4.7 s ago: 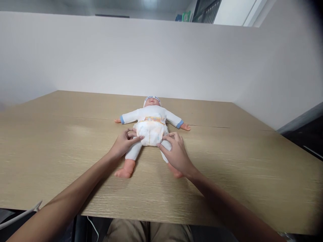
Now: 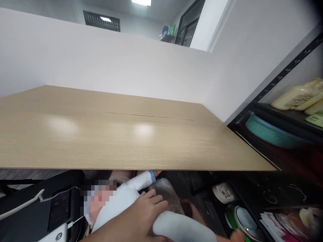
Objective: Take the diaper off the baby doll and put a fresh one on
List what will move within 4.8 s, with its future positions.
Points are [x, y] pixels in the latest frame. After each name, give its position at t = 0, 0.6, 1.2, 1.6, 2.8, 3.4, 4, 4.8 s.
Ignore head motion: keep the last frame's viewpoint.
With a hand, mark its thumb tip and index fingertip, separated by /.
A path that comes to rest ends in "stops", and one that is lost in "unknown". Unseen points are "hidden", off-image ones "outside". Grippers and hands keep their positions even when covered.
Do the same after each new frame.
baby doll in white outfit: hidden [127, 211] [126, 213] [126, 213] [121, 219] [147, 164] [141, 146] [140, 121]

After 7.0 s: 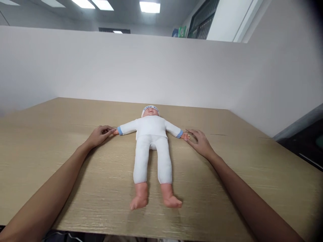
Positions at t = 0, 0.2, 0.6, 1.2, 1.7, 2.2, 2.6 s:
left hand: [115, 129]/[116, 131] [114, 130]/[114, 129] outside outside outside unknown
right hand: [186, 138]/[186, 130] [185, 144]/[188, 130] outside outside unknown

